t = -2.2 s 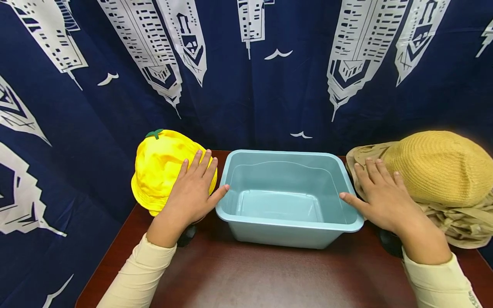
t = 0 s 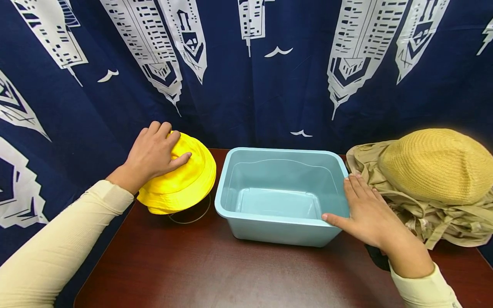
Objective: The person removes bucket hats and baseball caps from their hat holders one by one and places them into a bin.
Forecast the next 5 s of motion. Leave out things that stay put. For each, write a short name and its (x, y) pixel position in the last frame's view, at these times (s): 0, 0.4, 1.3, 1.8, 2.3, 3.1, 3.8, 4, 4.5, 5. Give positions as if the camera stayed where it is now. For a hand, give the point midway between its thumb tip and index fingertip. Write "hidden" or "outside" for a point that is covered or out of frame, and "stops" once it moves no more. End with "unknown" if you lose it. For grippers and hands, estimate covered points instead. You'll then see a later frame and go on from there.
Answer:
yellow bucket hat with green sprout: (177, 169) (177, 166) (188, 154) (226, 158) (264, 160) (298, 184) (292, 194) (290, 196) (288, 198) (285, 198)
left hand: (186, 146) (188, 140) (211, 123) (248, 124) (288, 141) (315, 182) (307, 195) (303, 198) (298, 197) (310, 183)

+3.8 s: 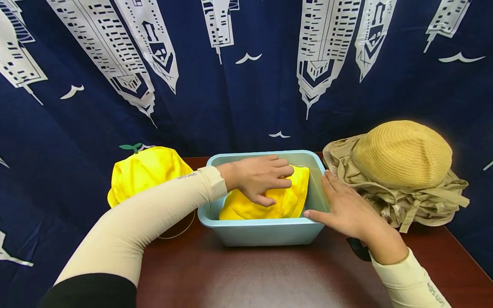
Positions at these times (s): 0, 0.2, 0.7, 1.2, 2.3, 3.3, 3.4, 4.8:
yellow bucket hat with green sprout: (149, 177) (149, 177) (149, 177) (149, 177) (149, 177) (159, 192) (159, 192) (141, 185)
left hand: (286, 194) (283, 197) (278, 197) (288, 183) (169, 153) (170, 162) stops

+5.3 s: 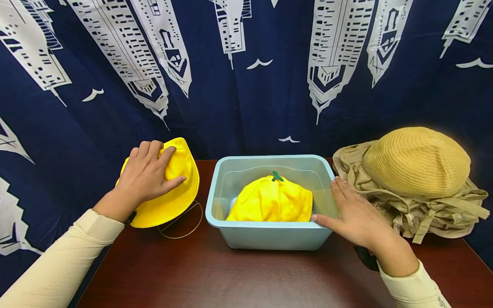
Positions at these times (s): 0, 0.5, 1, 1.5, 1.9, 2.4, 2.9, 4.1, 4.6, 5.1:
yellow bucket hat with green sprout: (162, 182) (161, 177) (164, 175) (166, 178) (161, 171) (172, 156) (222, 160) (269, 188) (277, 195) (272, 201)
left hand: (183, 162) (180, 159) (177, 153) (177, 151) (170, 143) (185, 124) (243, 136) (298, 179) (305, 191) (299, 192)

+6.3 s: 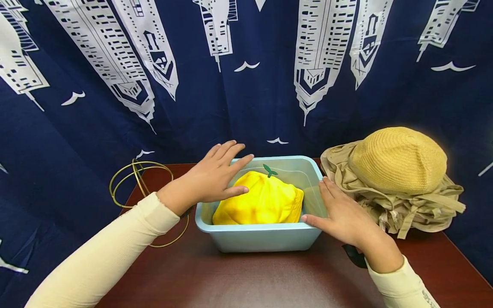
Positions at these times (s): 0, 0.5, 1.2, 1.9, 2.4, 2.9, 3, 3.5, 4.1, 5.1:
straw sun hat with beige fabric brim: (395, 172) (395, 172) (395, 172) (395, 172) (391, 173) (390, 173) (390, 173) (392, 170) (397, 147) (313, 146)
left hand: (256, 174) (221, 197) (221, 204) unknown
right hand: (318, 198) (318, 198) (318, 198) (386, 146) (383, 150) (383, 149) (384, 149) (390, 147) (401, 123) (310, 129)

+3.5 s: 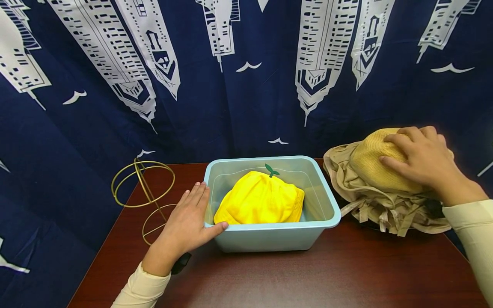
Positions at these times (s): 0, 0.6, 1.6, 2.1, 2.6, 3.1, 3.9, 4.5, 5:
straw sun hat with beige fabric brim: (393, 170) (398, 147) (318, 146) (287, 168) (270, 179) (267, 183) stops
right hand: (390, 148) (402, 123) (314, 129) (274, 156) (255, 171) (246, 182) (256, 176) (263, 169) unknown

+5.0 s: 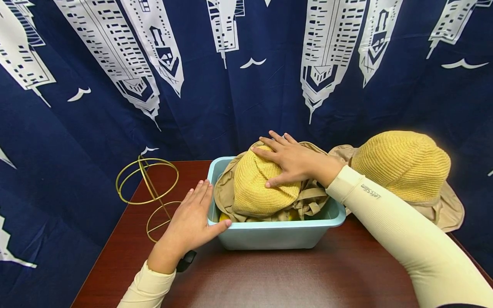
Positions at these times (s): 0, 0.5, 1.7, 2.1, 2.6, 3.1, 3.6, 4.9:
straw sun hat with beige fabric brim: (270, 185) (269, 184) (267, 195) stops

